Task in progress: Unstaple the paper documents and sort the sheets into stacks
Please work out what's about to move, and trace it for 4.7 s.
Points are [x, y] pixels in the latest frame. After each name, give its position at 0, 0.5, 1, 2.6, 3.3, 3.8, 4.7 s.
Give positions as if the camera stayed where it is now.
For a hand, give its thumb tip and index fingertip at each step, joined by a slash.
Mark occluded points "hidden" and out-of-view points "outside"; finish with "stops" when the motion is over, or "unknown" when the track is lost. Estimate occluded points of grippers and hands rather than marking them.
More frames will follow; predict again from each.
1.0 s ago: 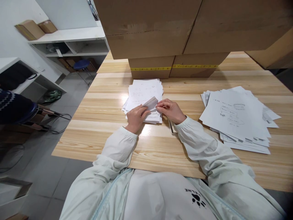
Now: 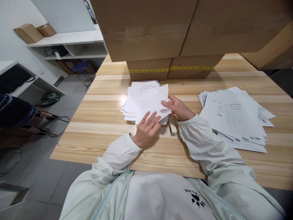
white handwritten paper sheets: [152, 104] [153, 105] [150, 116] [171, 117] [161, 120] [162, 139] [178, 136]
left hand: [158, 126]/[160, 128] [125, 105]/[127, 94] [130, 105]/[130, 95] [140, 110]/[151, 109] [147, 121]/[154, 117] [149, 139]/[151, 136] [160, 136]/[159, 130]
right hand: [160, 102]/[159, 97] [166, 102]/[169, 82] [158, 116]/[156, 106] unknown

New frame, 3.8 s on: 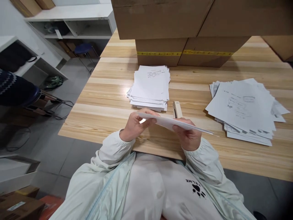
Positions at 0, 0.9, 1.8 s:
white handwritten paper sheets: [168, 123] [186, 120] [195, 143]
left hand: [157, 120]/[158, 118] [170, 118]/[168, 113] [182, 141]/[187, 140]
right hand: [175, 129]/[173, 122] [192, 126]/[190, 128] [206, 136]/[204, 142]

